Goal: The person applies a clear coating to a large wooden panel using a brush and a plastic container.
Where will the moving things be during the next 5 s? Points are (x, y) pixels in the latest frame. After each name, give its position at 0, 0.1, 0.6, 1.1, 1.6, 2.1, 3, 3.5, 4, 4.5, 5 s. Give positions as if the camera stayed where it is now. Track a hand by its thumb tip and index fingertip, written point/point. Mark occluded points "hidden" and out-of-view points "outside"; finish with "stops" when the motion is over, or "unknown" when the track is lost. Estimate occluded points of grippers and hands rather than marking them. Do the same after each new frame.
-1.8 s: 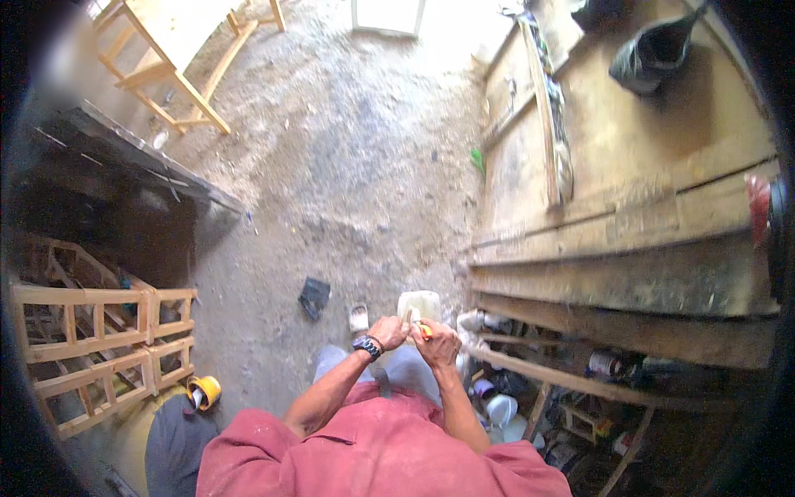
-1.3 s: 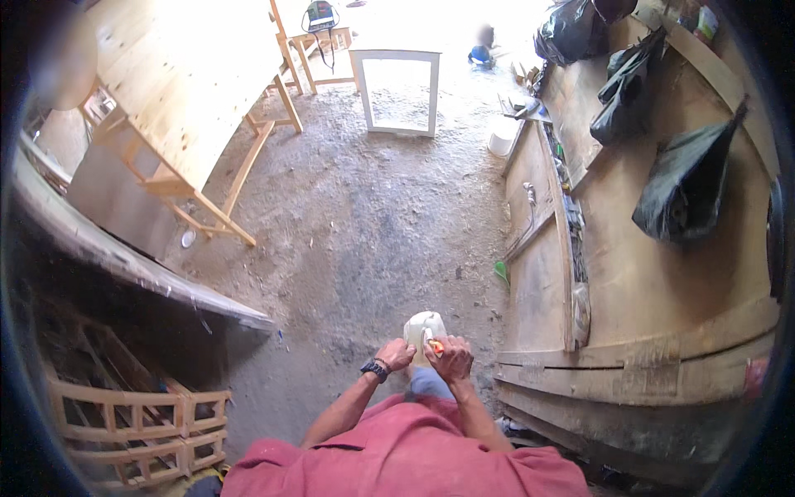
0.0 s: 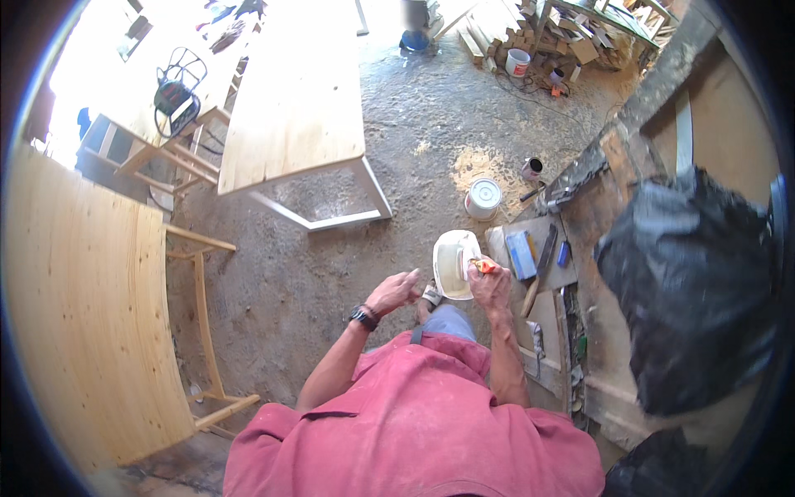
white plastic container: (455, 263) (465, 231) (484, 111) (471, 45) (442, 9) outside (367, 4) (368, 13) (365, 7) stops
paintbrush with orange-tipped handle: (479, 263) (487, 231) (504, 109) (487, 40) (451, 4) outside outside outside outside outside outside
left hand: (416, 276)/(414, 291) (399, 278)/(392, 283) (381, 248)/(387, 250) (398, 169)/(402, 177) (406, 116)/(402, 128) (401, 36)/(407, 39) (359, 22)/(357, 18) (361, 17)/(353, 18) (354, 12)/(346, 12) stops
right hand: (474, 265)/(477, 262) (483, 232)/(486, 231) (501, 109)/(507, 116) (486, 38)/(490, 43) (451, 3)/(450, 4) outside outside outside outside outside outside

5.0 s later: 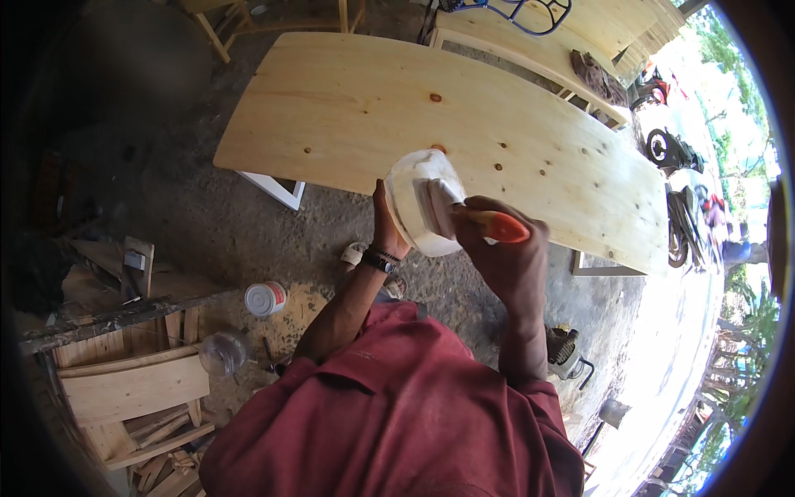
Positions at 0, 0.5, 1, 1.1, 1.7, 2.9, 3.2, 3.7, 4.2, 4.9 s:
white plastic container: (422, 201) (414, 196) (414, 191) (413, 192) (408, 205) (359, 121) (321, 93) (295, 105) (291, 128) (291, 145)
paintbrush with orange-tipped handle: (466, 216) (487, 216) (417, 217) (417, 214) (443, 209) (405, 125) (364, 72) (327, 34) (338, 38) (304, 35)
left hand: (382, 176)/(420, 165) (367, 171)/(405, 159) (366, 180)/(407, 169) (366, 180)/(408, 170) (362, 183)/(402, 173) (322, 121)/(351, 107) (287, 93)/(315, 82) (263, 105)/(288, 95) (267, 123)/(290, 114) (272, 136)/(294, 129)
right hand: (460, 222)/(467, 206) (483, 233)/(503, 219) (411, 223)/(417, 217) (411, 220)/(418, 217) (439, 212)/(444, 206) (413, 140)/(422, 121) (383, 74)/(384, 69) (338, 31)/(334, 33) (343, 35)/(343, 38) (306, 32)/(308, 35)

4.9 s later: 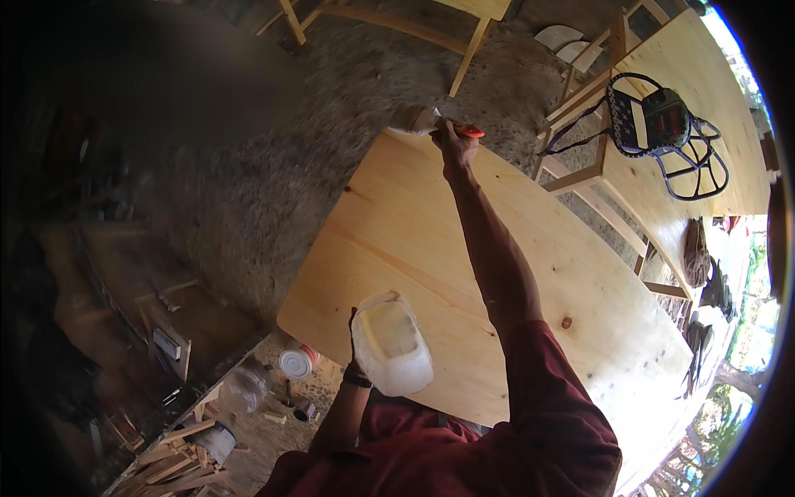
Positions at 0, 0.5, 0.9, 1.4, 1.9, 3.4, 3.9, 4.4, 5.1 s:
white plastic container: (391, 344) (404, 356) (442, 374) (496, 398) (553, 425) (638, 415) (652, 417) (653, 418) (633, 413)
paintbrush with orange-tipped handle: (437, 122) (498, 165) (555, 206) (608, 257) (643, 291) (684, 352) (689, 359) (690, 365) (681, 420)
left hand: (365, 315)/(396, 308) (378, 327)/(412, 323) (427, 346)/(455, 344) (491, 375)/(511, 371) (550, 400)/(571, 399) (645, 403)/(644, 399) (658, 407)/(655, 403) (659, 409)/(655, 404) (640, 404)/(641, 398)
right hand: (443, 121)/(442, 123) (507, 165)/(505, 165) (563, 208)/(558, 206) (614, 257)/(610, 256) (649, 291)/(645, 289) (688, 354)/(686, 351) (692, 361)/(690, 358) (693, 367)/(692, 364) (682, 422)/(683, 418)

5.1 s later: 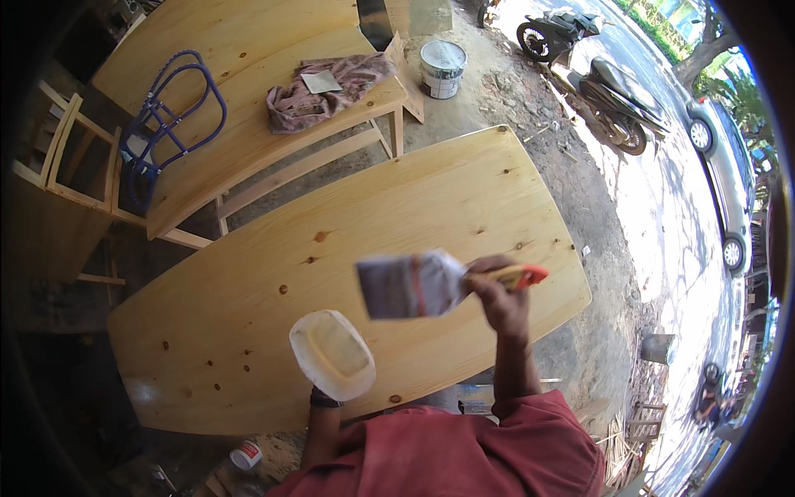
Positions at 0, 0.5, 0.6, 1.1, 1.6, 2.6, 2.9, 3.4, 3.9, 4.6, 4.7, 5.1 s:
white plastic container: (333, 355) (225, 382) (211, 390) (160, 401) (143, 391) (152, 398) (146, 399) (150, 405) (153, 406) (165, 409) (166, 409) (195, 413)
paintbrush with orange-tipped handle: (452, 281) (207, 415) (193, 422) (130, 439) (125, 399) (123, 332) (121, 330) (114, 327) (124, 324) (146, 312) (151, 309) (170, 296)
left hand: (303, 343)/(330, 325) (204, 394)/(218, 374) (192, 403)/(203, 382) (150, 411)/(150, 390) (138, 401)/(138, 381) (144, 402)/(146, 386) (140, 399)/(140, 387) (143, 405)/(145, 391) (145, 404)/(148, 392) (154, 403)/(158, 392) (155, 403)/(160, 392) (181, 401)/(183, 390)
right hand: (470, 277)/(469, 266) (211, 421)/(216, 417) (194, 428)/(198, 423) (138, 443)/(129, 440) (131, 406)/(127, 400) (121, 332)/(125, 328) (119, 329)/(122, 325) (113, 326)/(116, 324) (122, 323)/(126, 320) (144, 310)/(149, 308) (148, 308)/(153, 305) (168, 295)/(172, 293)

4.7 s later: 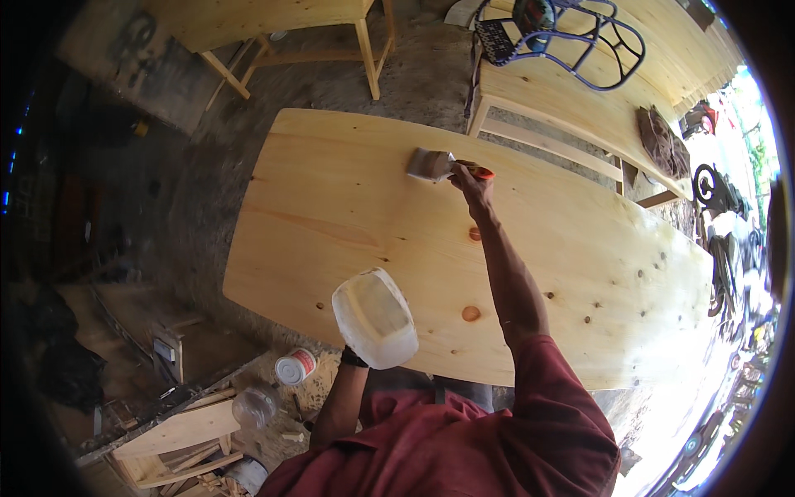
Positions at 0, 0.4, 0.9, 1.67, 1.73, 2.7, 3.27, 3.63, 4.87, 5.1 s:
white plastic container: (375, 318) (434, 341) (510, 353) (584, 353) (588, 353) (665, 345) (683, 340) (687, 341) (600, 362) (560, 378)
paintbrush with orange-tipped handle: (451, 168) (516, 184) (579, 206) (645, 241) (650, 242) (693, 266) (707, 275) (713, 277) (646, 390) (598, 416)
left hand: (347, 297)/(379, 285) (408, 313)/(438, 303) (493, 325)/(523, 320) (579, 323)/(592, 322) (583, 324)/(595, 323) (665, 325)/(669, 323) (685, 322)/(683, 322) (690, 325)/(687, 322) (589, 366)/(599, 345) (537, 395)/(549, 364)
right hand: (457, 165)/(455, 164) (522, 183)/(515, 181) (586, 205)/(578, 203) (652, 240)/(646, 237) (656, 242)/(650, 239) (698, 266)/(694, 263) (711, 276)/(708, 274) (718, 277)/(715, 274) (646, 395)/(645, 393) (602, 416)/(602, 413)

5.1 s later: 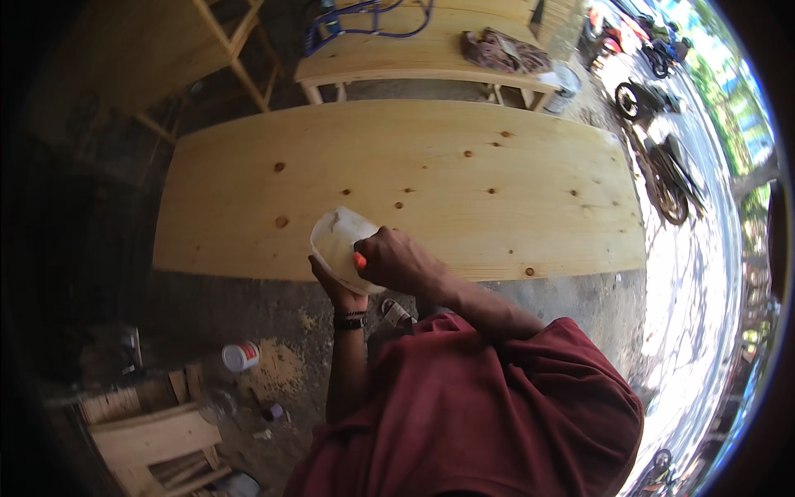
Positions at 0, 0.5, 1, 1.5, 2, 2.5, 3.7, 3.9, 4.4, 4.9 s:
white plastic container: (343, 246) (240, 247) (191, 240) (189, 236) (187, 247) (181, 247) (180, 250) (186, 251) (204, 251) (249, 260)
paintbrush with orange-tipped handle: (359, 258) (197, 250) (176, 251) (185, 210) (194, 175) (192, 168) (214, 159) (226, 157) (269, 149) (329, 141)
left hand: (307, 256)/(328, 234) (209, 267)/(223, 240) (169, 259)/(181, 237) (178, 244)/(188, 227) (173, 245)/(186, 232) (168, 244)/(182, 233) (167, 247)/(183, 233) (173, 244)/(190, 231) (191, 241)/(210, 227) (234, 247)/(258, 236)
right hand: (362, 257)/(371, 259) (205, 257)/(196, 247) (188, 260)/(174, 249) (191, 202)/(189, 202) (194, 172)/(200, 172) (192, 166)/(198, 165) (213, 156)/(218, 156) (227, 153)/(231, 154) (270, 145)/(274, 147) (331, 136)/(332, 138)

